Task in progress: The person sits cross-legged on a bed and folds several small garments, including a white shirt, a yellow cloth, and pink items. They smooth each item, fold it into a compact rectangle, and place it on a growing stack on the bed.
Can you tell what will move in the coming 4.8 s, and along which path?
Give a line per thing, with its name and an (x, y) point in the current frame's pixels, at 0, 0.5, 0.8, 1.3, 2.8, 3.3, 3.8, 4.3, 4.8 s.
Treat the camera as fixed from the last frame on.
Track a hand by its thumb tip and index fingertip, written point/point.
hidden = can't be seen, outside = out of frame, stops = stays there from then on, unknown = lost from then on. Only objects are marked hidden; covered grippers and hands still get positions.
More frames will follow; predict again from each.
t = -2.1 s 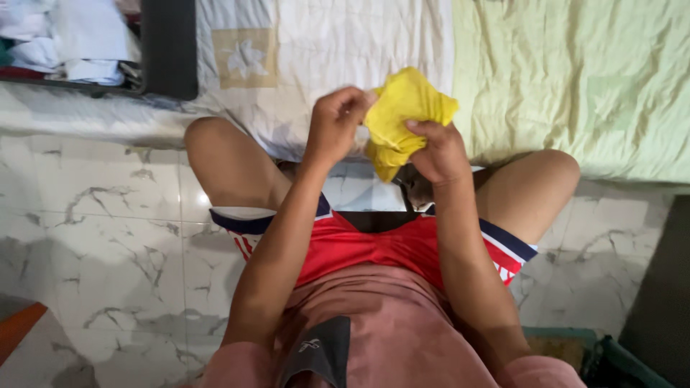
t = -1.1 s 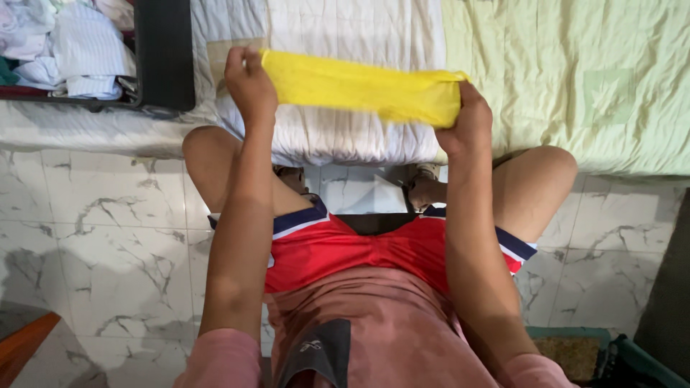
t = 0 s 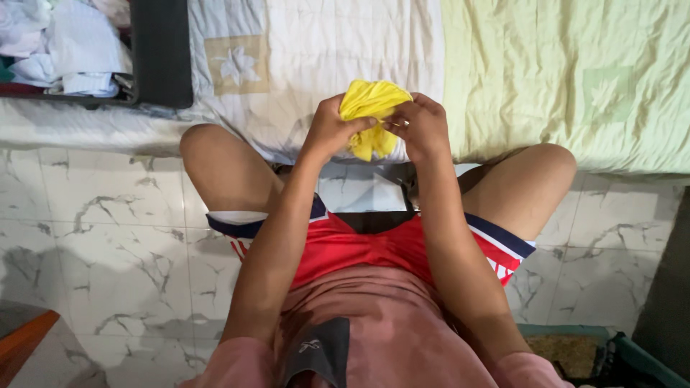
small yellow pants: (373, 111) (373, 117) (365, 121) (374, 118) (395, 93) (393, 115) (376, 70) (357, 55) (375, 94)
left hand: (370, 119)/(366, 104) (369, 124)/(376, 120) (346, 104)/(354, 94) (360, 121)/(363, 109) (295, 62)/(298, 64) (380, 113)/(398, 86) (342, 53)/(308, 46) (259, 43)/(284, 39) (320, 72)/(310, 59)
right hand: (398, 103)/(396, 103) (398, 108)/(400, 106) (390, 112)/(385, 108) (390, 118)/(389, 108) (455, 95)/(454, 86) (411, 114)/(402, 100) (430, 67)/(435, 45) (458, 60)/(475, 25) (460, 94)/(434, 78)

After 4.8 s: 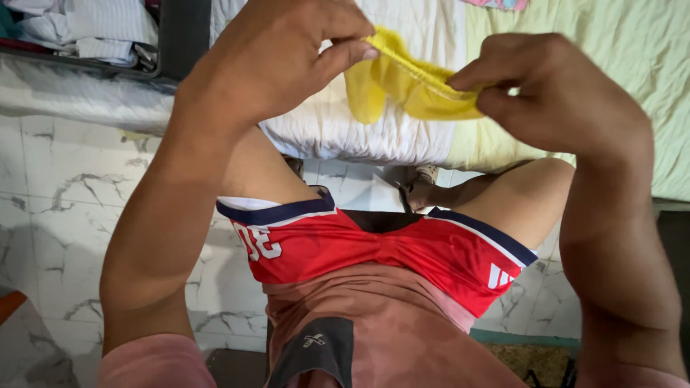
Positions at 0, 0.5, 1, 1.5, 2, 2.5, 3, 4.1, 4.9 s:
small yellow pants: (410, 84) (413, 47) (429, 50) (412, 16) (416, 64) (438, 9) (363, 66) (362, 46) (359, 65)
left hand: (365, 55)/(356, 44) (375, 58)/(342, 42) (364, 62)/(397, 34) (415, 50)/(393, 24) (400, 34)/(429, 4) unknown
right hand: (485, 94)/(463, 77) (474, 42)/(494, 18) (461, 12)/(488, 4) (392, 91)/(402, 68) (419, 69)/(423, 16) (391, 6)/outside (378, 141)/(381, 106) (393, 66)/(398, 57) (395, 64)/(396, 66)

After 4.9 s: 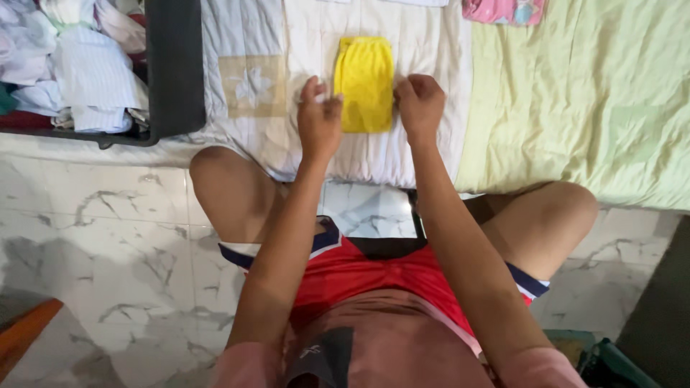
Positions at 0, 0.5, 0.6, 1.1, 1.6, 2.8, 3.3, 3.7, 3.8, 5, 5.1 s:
small yellow pants: (364, 84) (411, 62) (460, 6) outside (490, 8) outside stops
pale shorts with pink trim: hidden hidden hidden hidden hidden hidden outside (279, 34) (344, 64) (417, 87) (413, 81)
left hand: (343, 95)/(320, 74) (403, 55)/(399, 35) (449, 2)/outside outside outside (279, 41)/(288, 34) (300, 66)/(300, 62) (277, 65)/(296, 62) (285, 66)/(303, 61) (368, 137)/(370, 117) (360, 133)/(361, 118)
right hand: (406, 79)/(407, 81) (466, 79)/(463, 71) (511, 87)/(504, 88) (512, 86)/(506, 95) (503, 88)/(498, 96) (132, 43)/(131, 39) outside outside outside (445, 146)/(454, 135) (446, 147)/(451, 138)

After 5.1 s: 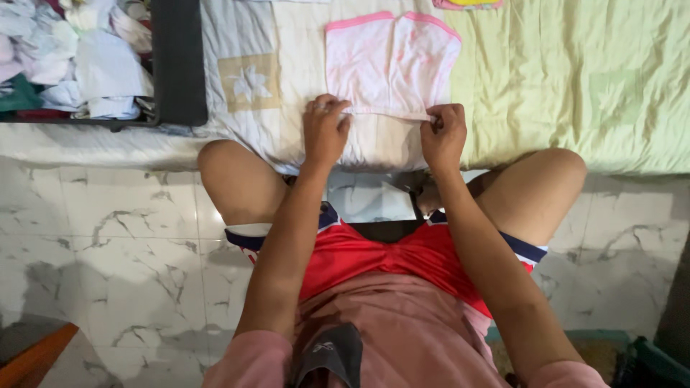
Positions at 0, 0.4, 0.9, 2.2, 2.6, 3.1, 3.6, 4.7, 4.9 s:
pale shorts with pink trim: (390, 67) (389, 73) (382, 81) (358, 47) (348, 66) (341, 67) (343, 71) (347, 66) (344, 73)
left hand: (350, 117)/(349, 102) (331, 118)/(335, 110) (333, 84)/(315, 65) (376, 131)/(362, 111) (322, 113)/(305, 106) (344, 115)/(346, 101) (337, 104)/(319, 80) outside (373, 36)/(380, 25)
right hand: (428, 124)/(431, 114) (429, 128)/(429, 120) (421, 134)/(427, 143) (426, 36)/(429, 33) (373, 123)/(378, 132) (376, 130)/(378, 137) (380, 128)/(382, 135) (399, 47)/(399, 50) (399, 44)/(399, 48)

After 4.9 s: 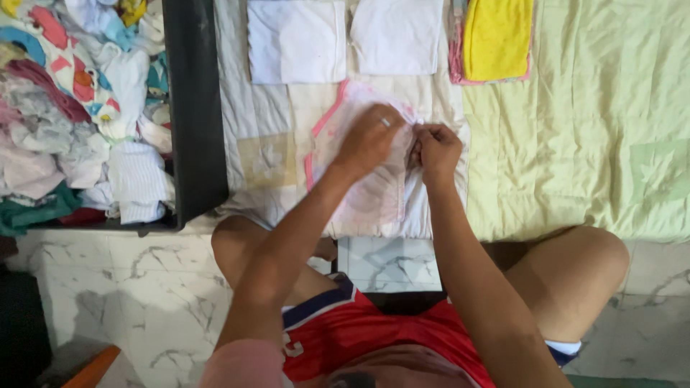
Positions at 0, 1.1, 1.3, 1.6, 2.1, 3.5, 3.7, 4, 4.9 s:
pale shorts with pink trim: (361, 156) (375, 151) (372, 158) (379, 182) (374, 179) (384, 166) (394, 162) (409, 147) (378, 172)
left hand: (393, 124)/(400, 114) (326, 218)/(346, 195) (329, 220)/(344, 204) (337, 241)/(343, 233) (327, 198)/(325, 194) (395, 194)/(373, 143) (400, 173)/(399, 118) (382, 180)/(380, 158) (375, 215)/(375, 205)
right hand: (421, 126)/(421, 130) (396, 231)/(393, 214) (408, 236)/(401, 226) (425, 245)/(423, 240) (426, 187)/(432, 186) (422, 176)/(436, 166) (426, 168)/(429, 149) (432, 197)/(440, 171) (407, 188)/(414, 185)

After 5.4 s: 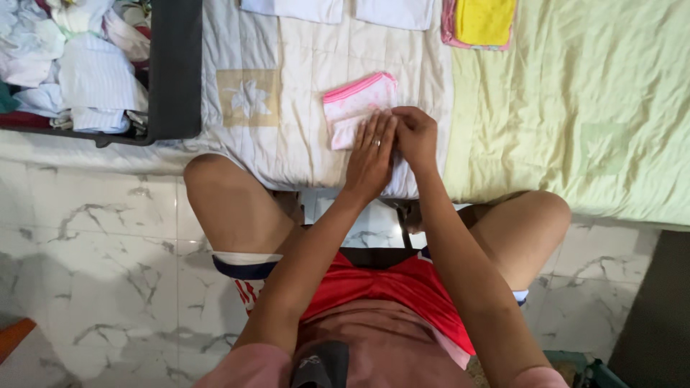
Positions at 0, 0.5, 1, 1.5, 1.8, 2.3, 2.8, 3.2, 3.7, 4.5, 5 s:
pale shorts with pink trim: (359, 108) (380, 83) (377, 105) outside outside outside outside stops
left hand: (388, 146)/(389, 116) (360, 97)/(359, 79) (360, 102)/(356, 110) outside outside (389, 8)/outside (364, 120)/(352, 78) (356, 151)/(353, 128) (212, 96)/(210, 96) outside unknown
right hand: (399, 117)/(397, 112) (402, 130)/(371, 135) (399, 107)/(394, 116) outside outside (396, 9)/outside (412, 138)/(402, 136) (409, 150)/(404, 147) (408, 147)/(405, 144) (407, 136)/(402, 138) (416, 153)/(410, 156)

